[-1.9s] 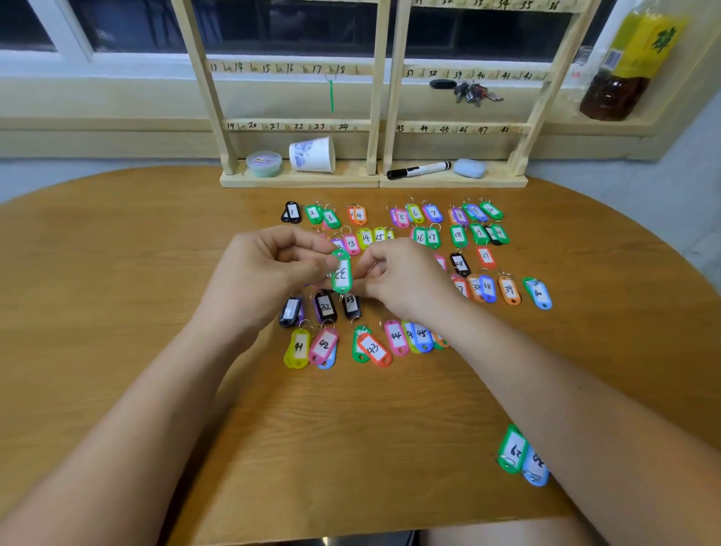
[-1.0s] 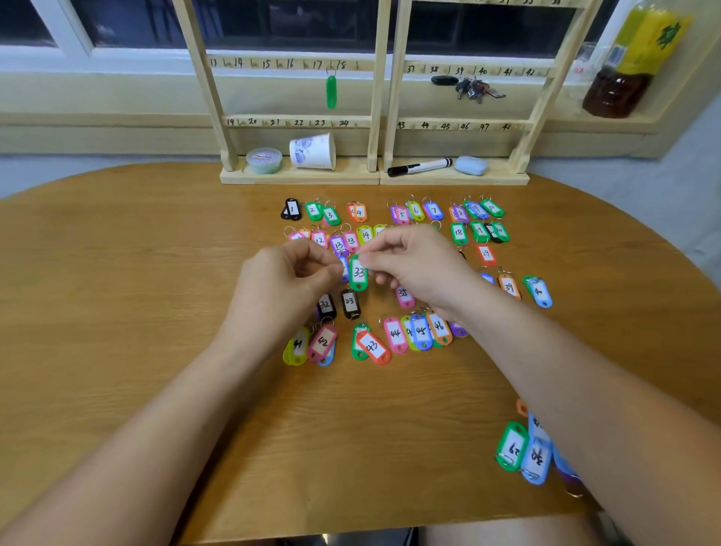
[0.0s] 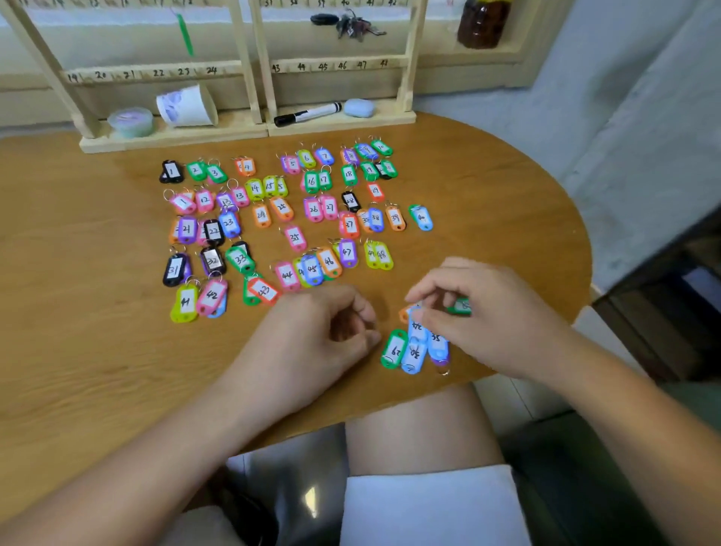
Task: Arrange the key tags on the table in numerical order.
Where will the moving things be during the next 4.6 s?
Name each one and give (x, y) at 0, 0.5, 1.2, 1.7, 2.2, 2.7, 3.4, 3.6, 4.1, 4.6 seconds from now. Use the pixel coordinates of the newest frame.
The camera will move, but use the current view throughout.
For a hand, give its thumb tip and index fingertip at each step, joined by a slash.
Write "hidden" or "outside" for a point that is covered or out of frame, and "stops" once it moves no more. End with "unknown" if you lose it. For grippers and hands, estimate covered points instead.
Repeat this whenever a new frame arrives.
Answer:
green key tag 29: (394, 349) (388, 348) (325, 301) (305, 267) (293, 268) (310, 277) (360, 191) (378, 182) (379, 193) (382, 189)
light blue key tag 30: (413, 355) (415, 355) (371, 311) (339, 270) (340, 259) (405, 227) (399, 178) stops
left hand: (375, 336)/(371, 328) (389, 363)/(390, 334) (319, 306)/(314, 298) (282, 260)/(299, 235) (274, 256)/(281, 250) (297, 263)/(301, 258) (356, 174)/(348, 176) (379, 166)/(370, 170) (372, 177)/(360, 174) (405, 251)/(402, 245)
right hand: (419, 319)/(414, 310) (420, 368)/(408, 348) (362, 308)/(370, 301) (345, 258)/(344, 250) (350, 247)/(349, 239) (414, 217)/(416, 211) (402, 169)/(404, 165) (403, 172)/(404, 172) (407, 173)/(404, 174) (452, 239)/(454, 241)

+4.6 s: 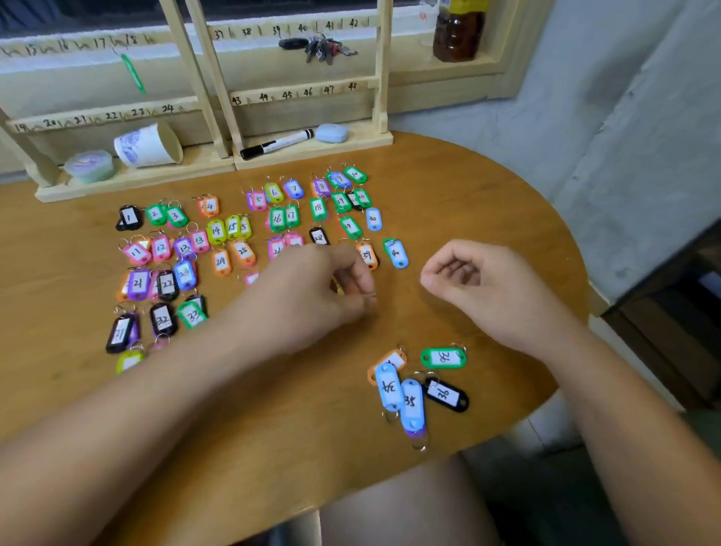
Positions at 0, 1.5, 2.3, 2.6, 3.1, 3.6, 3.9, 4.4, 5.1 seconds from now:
orange key tag 34: (388, 364) (324, 317) (208, 292) (199, 285) (195, 284) (223, 295) stops
green key tag 36: (444, 358) (354, 256) (237, 245) (247, 248) (240, 275) (276, 274) stops
light blue key tag 34: (389, 386) (389, 386) (389, 386) (389, 386) (389, 386) (389, 386) (389, 386) (389, 386) (360, 386)
left hand: (371, 300)/(367, 295) (322, 293)/(315, 298) (182, 271)/(185, 280) (168, 273)/(172, 275) (168, 273)/(172, 273) (210, 277)/(203, 279) (210, 277)/(201, 273) (335, 358)/(336, 344) (362, 392)/(360, 378)
right hand: (425, 283)/(427, 286) (359, 258)/(363, 257) (242, 231)/(247, 224) (250, 234)/(252, 227) (247, 259)/(247, 255) (275, 259)/(277, 257) (275, 240)/(275, 243) (375, 348)/(371, 351) (403, 411)/(400, 393)

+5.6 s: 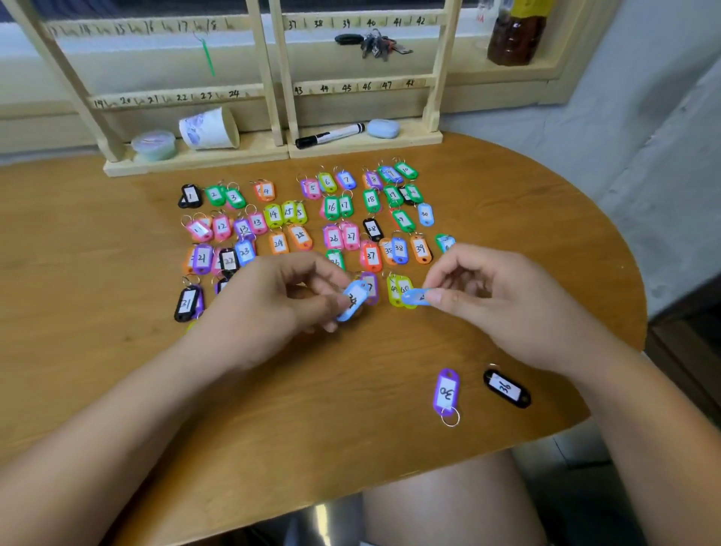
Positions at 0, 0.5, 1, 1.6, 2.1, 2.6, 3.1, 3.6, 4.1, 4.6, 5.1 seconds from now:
light blue key tag 34: (353, 299) (254, 245) (272, 253) (291, 279) (287, 271) stops
light blue key tag 35: (417, 296) (359, 239) (322, 253) (321, 261) stops
purple key tag 30: (445, 392) (445, 392) (445, 392) (445, 392) (445, 392) (445, 392) (465, 403) (401, 334) (273, 262) (275, 266) (276, 259)
black key tag 36: (507, 387) (507, 387) (507, 387) (507, 387) (507, 387) (505, 386) (497, 373) (420, 299) (338, 252) (337, 259) (338, 259)
left hand: (342, 302)/(343, 293) (243, 246)/(242, 241) (252, 257)/(257, 258) (273, 268)/(273, 275) (278, 271)/(272, 272) (402, 330)/(411, 321) (437, 397)/(453, 380) (384, 341)/(400, 329) (270, 268)/(272, 266) (272, 273)/(278, 250) (270, 273)/(271, 254)
right hand: (429, 301)/(434, 299) (357, 237)/(352, 230) (309, 240)/(306, 239) (327, 232)/(320, 232) (412, 266)/(407, 264) (500, 387)/(509, 367) (499, 381)/(504, 371) (427, 298)/(436, 289) (342, 244)/(348, 240) (341, 237)/(344, 242) (292, 256)/(295, 248)

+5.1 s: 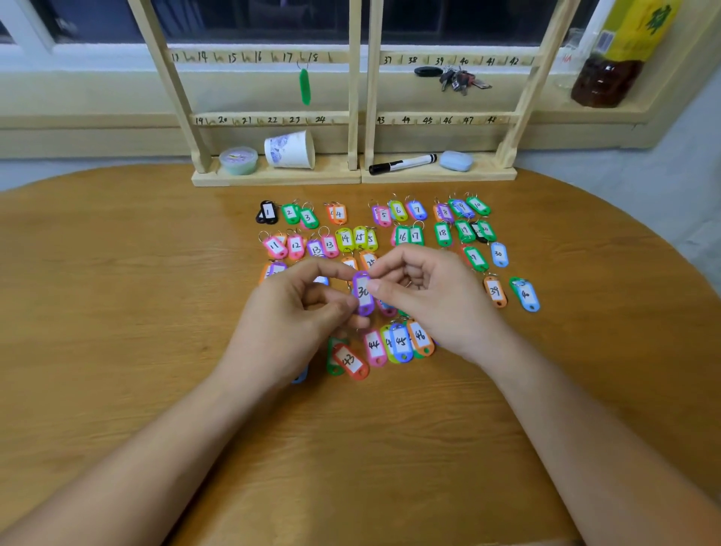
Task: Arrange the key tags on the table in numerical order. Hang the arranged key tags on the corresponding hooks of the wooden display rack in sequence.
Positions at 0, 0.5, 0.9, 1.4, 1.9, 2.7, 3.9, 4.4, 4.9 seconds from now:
purple key tag 30: (363, 293) (455, 273) (518, 227) (501, 254) (500, 251) stops
black key tag 1: (268, 212) (268, 212) (268, 212) (268, 212) (268, 212) (270, 213) (248, 123) outside outside
black key tag 1: (260, 216) (260, 216) (260, 216) (260, 216) (265, 219) (272, 224) (239, 154) (152, 58) outside
left hand: (349, 303)/(352, 284) (359, 308)/(364, 304) (340, 288)/(346, 288) (340, 286)/(346, 288) (281, 231)/(287, 235) (274, 208)/(257, 199) (251, 125)/(237, 108) (142, 15)/(144, 12) outside
right hand: (371, 288)/(375, 280) (463, 266)/(464, 261) (529, 220)/(533, 216) (508, 245)/(513, 248) (420, 206)/(420, 212) (281, 185)/(278, 188) (247, 98)/(246, 111) outside outside

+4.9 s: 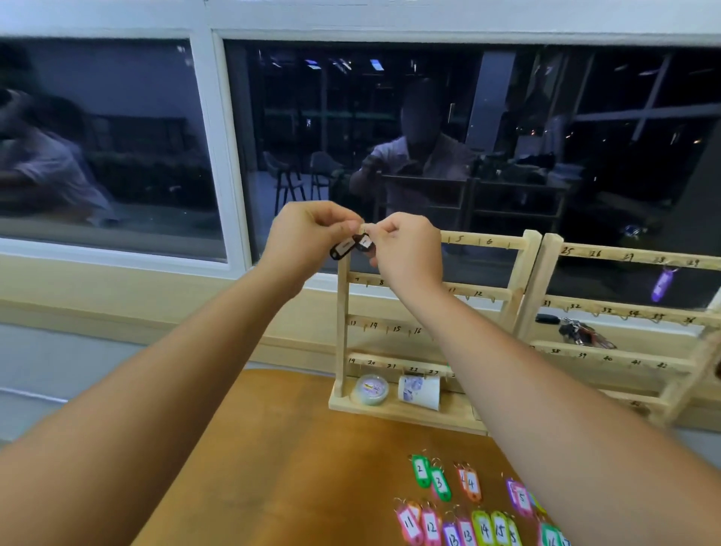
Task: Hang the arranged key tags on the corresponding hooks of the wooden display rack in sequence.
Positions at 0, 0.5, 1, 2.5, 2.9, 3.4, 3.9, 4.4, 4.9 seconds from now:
black key tag 1: (365, 242) (370, 252) (371, 260) stops
black key tag 1: (342, 248) (360, 242) (365, 254) stops
green key tag 2: (421, 469) (421, 469) (421, 469) (417, 463) (414, 423) (418, 316) (402, 247) (399, 255) (393, 257)
green key tag 2: hidden hidden hidden (422, 467) (407, 426) (384, 331) (390, 266) (383, 245) (390, 250)
left hand: (354, 222)/(359, 221) (370, 218)/(371, 217) (375, 223)/(372, 219) (410, 447)/(403, 450) (399, 414)/(395, 418) (382, 320)/(379, 318) (395, 247)/(391, 249) (399, 221)/(394, 226) (399, 224)/(396, 230)
right hand: (373, 222)/(369, 237) (384, 226)/(375, 246) (400, 243)/(390, 246) (423, 445)/(423, 451) (418, 405)/(420, 408) (424, 300)/(422, 300) (417, 228)/(405, 235) (414, 233)/(403, 236) (446, 287)/(439, 286)

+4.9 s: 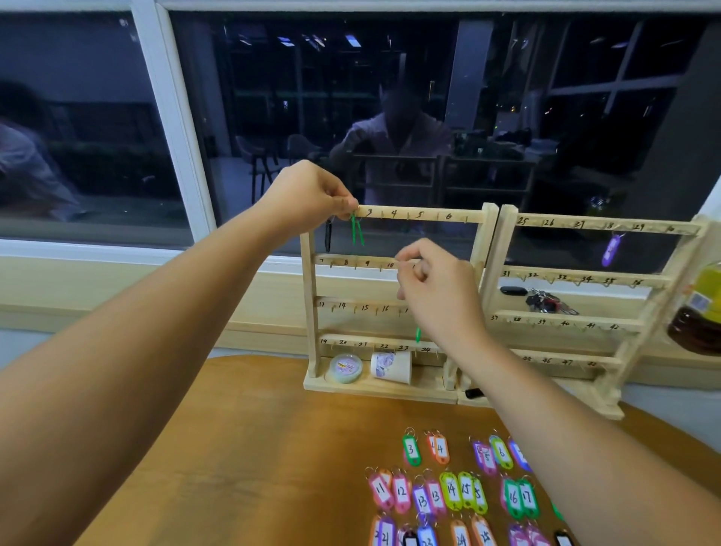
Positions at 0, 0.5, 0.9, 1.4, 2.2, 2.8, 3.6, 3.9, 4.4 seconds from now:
green key tag 3: (411, 450) (411, 450) (411, 450) (408, 443) (397, 406) (414, 307) (380, 242) (380, 249) hidden
pink key tag 3: hidden hidden hidden hidden (385, 419) (382, 323) (378, 219) (377, 232) (379, 241)
left hand: (357, 201)/(355, 208) (360, 203)/(354, 210) (355, 205)/(351, 204) (387, 373)/(385, 377) (384, 414)/(380, 420) (378, 304)/(385, 305) (385, 199)/(382, 202) (386, 212)/(386, 213) (379, 200)/(383, 199)
right hand: (404, 262)/(397, 261) (411, 298)/(404, 299) (423, 385)/(424, 392) (406, 444)/(422, 441) (388, 423)/(390, 412) (415, 289)/(406, 302) (389, 220)/(372, 229) (401, 244)/(391, 257) (427, 414)/(447, 418)

